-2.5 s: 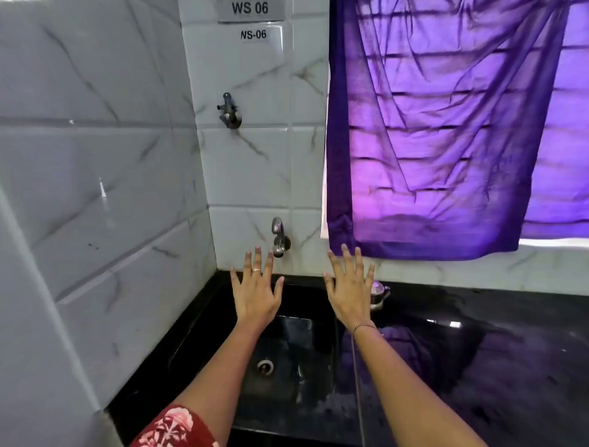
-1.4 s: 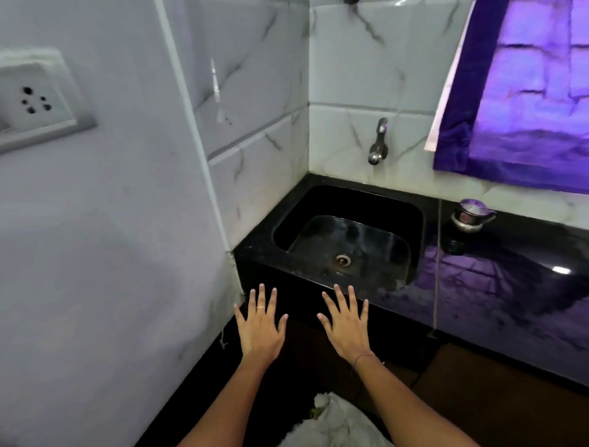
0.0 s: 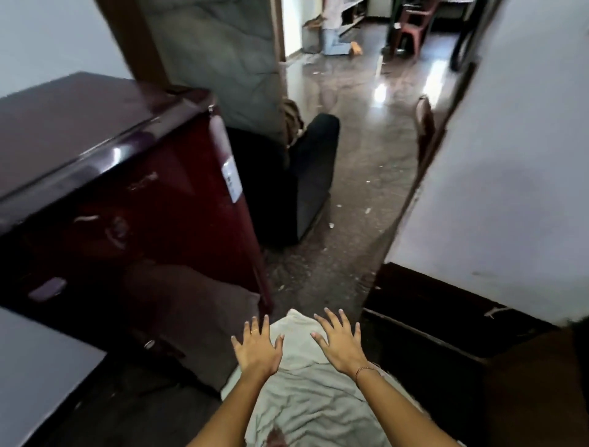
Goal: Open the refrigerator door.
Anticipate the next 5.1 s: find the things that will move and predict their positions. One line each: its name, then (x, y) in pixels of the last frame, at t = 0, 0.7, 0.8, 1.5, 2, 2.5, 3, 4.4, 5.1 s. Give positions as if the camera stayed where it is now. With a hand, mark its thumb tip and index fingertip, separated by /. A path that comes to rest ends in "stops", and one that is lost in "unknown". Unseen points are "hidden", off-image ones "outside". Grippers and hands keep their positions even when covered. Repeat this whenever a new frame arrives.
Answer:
maroon refrigerator door: (152, 258) (152, 258) (152, 258) (165, 244) (183, 243) (208, 249) (238, 235) (295, 225) (308, 209)
left hand: (281, 332)/(264, 313) (156, 362)/(132, 365) (140, 356)/(117, 358) (44, 277)/(85, 280) (75, 290)/(109, 288) (160, 296)/(65, 327) (180, 319)/(169, 308) (373, 142)/(363, 118) (333, 171)/(315, 152)
right hand: (310, 329)/(315, 312) (168, 331)/(168, 324) (154, 326)/(152, 322) (104, 297)/(84, 312) (124, 302)/(111, 317) (180, 283)/(172, 291) (183, 272)/(154, 260) (391, 139)/(393, 120) (372, 165)/(363, 144)

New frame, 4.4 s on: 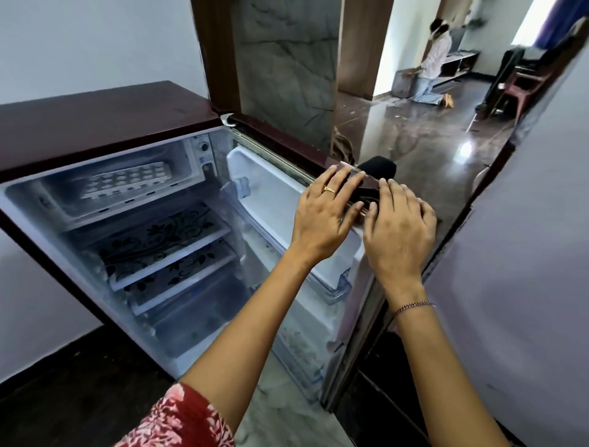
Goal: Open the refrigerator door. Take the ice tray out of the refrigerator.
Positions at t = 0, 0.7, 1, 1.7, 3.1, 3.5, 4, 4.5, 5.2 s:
maroon refrigerator door: (299, 258) (307, 242) stops
white ice tray: (127, 180) (127, 180) (127, 180) (127, 180) (132, 182) (140, 196) (144, 228) (147, 262) (194, 359)
left hand: (359, 201)/(357, 174) (315, 219)/(305, 194) (232, 256)/(219, 238) (138, 259)/(126, 248) (99, 188)/(89, 195) (100, 202)/(85, 203) (92, 245)/(84, 246) (87, 284)/(77, 282) (122, 400)/(107, 392)
right hand: (376, 203)/(388, 184) (351, 224)/(347, 201) (264, 259)/(261, 246) (185, 249)/(186, 240) (164, 165)/(169, 174) (176, 177)/(185, 176) (181, 209)/(183, 212) (189, 242)/(190, 243) (245, 340)/(254, 331)

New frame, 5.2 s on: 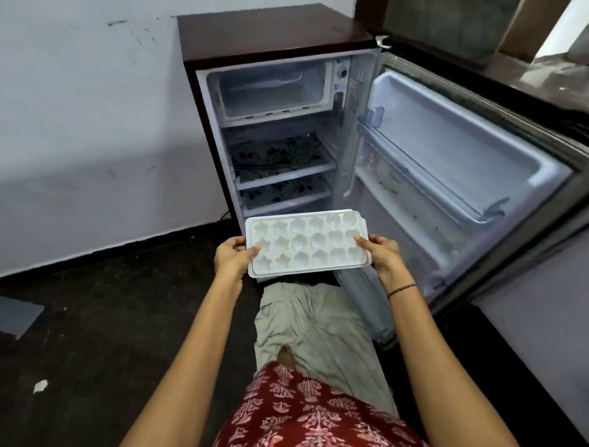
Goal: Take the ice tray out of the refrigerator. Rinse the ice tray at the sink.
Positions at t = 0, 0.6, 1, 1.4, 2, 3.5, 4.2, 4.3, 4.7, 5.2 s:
white ice tray: (306, 242) (394, 324) (480, 406) outside outside hidden hidden hidden hidden hidden
left hand: (259, 247)/(248, 240) (337, 294)/(332, 281) (414, 335)/(413, 319) (516, 433)/(514, 419) outside unknown
right hand: (354, 239)/(360, 237) (445, 345)/(451, 345) outside outside outside unknown

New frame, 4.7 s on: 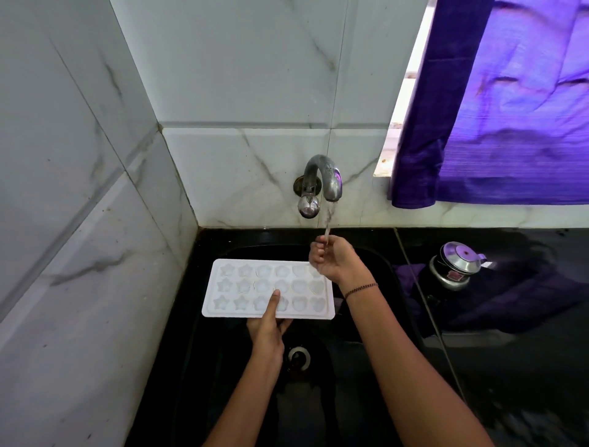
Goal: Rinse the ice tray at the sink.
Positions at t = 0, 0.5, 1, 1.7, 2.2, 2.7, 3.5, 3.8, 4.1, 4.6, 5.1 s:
white ice tray: (269, 288) (266, 295) (266, 289) (273, 278) (275, 275) (277, 275) (272, 270) (272, 273) (276, 270) (290, 286) (292, 293)
left hand: (281, 291)/(266, 287) (278, 299)/(264, 294) (277, 292)/(262, 289) (286, 281)/(271, 281) (287, 278)/(275, 279) (290, 277)/(279, 279) (284, 278)/(274, 273) (284, 280)/(269, 274) (288, 285)/(274, 278) (301, 301)/(280, 291) (296, 298)/(282, 294)
right hand: (320, 244)/(322, 241) (325, 266)/(319, 269) (330, 281)/(313, 267) (341, 290)/(323, 272) (332, 298)/(322, 271) (333, 292)/(321, 266) (324, 294)/(327, 283) (322, 290)/(324, 278) (323, 302)/(321, 284) (325, 295)/(320, 276) (318, 289)/(322, 281)

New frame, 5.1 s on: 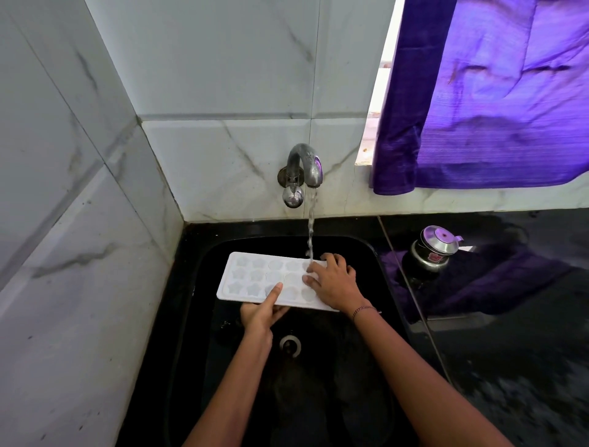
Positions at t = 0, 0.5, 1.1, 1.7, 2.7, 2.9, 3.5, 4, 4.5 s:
white ice tray: (280, 280) (278, 278) (277, 266) (279, 266) (278, 254) (280, 254) (277, 259) (285, 280) (287, 287)
left hand: (283, 285)/(269, 282) (270, 286)/(265, 286) (268, 278)/(258, 277) (270, 277)/(260, 275) (270, 265)/(262, 264) (272, 264)/(265, 263) (272, 271)/(259, 267) (283, 290)/(274, 291) (284, 298)/(275, 296)
right hand: (305, 276)/(308, 268) (306, 273)/(306, 266) (299, 284)/(307, 263) (299, 291)/(308, 260) (314, 277)/(312, 265) (304, 276)/(314, 266) (307, 288)/(309, 270) (311, 282)/(312, 263) (302, 280)/(306, 268)

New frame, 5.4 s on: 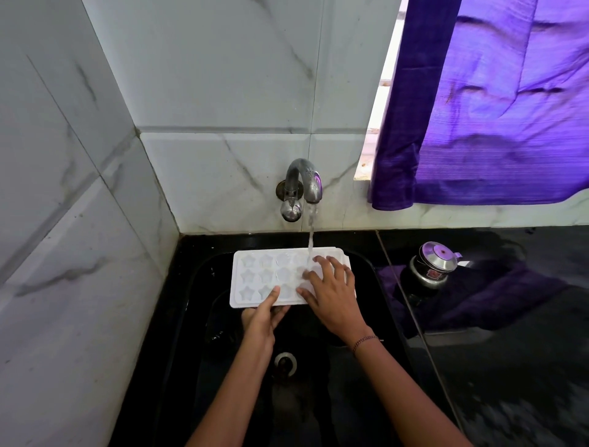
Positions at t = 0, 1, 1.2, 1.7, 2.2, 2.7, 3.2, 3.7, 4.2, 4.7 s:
white ice tray: (291, 276) (290, 268) (294, 267) (283, 268) (279, 283) (288, 310) (289, 300) (294, 294) (294, 297) (304, 293)
left hand: (281, 289)/(271, 285) (281, 281)/(271, 276) (284, 279)/(273, 277) (279, 281)/(265, 276) (274, 292)/(259, 286) (269, 284)/(253, 280) (278, 312)/(277, 310) (282, 307)/(282, 306) (283, 310)/(283, 308) (294, 305)/(294, 303)
right hand: (300, 288)/(307, 280) (303, 300)/(306, 280) (307, 294)/(310, 280) (302, 313)/(304, 289) (305, 305)/(308, 283) (311, 300)/(307, 300) (309, 292)/(315, 281) (307, 284)/(310, 271) (308, 288)/(308, 276) (304, 285)/(307, 277)

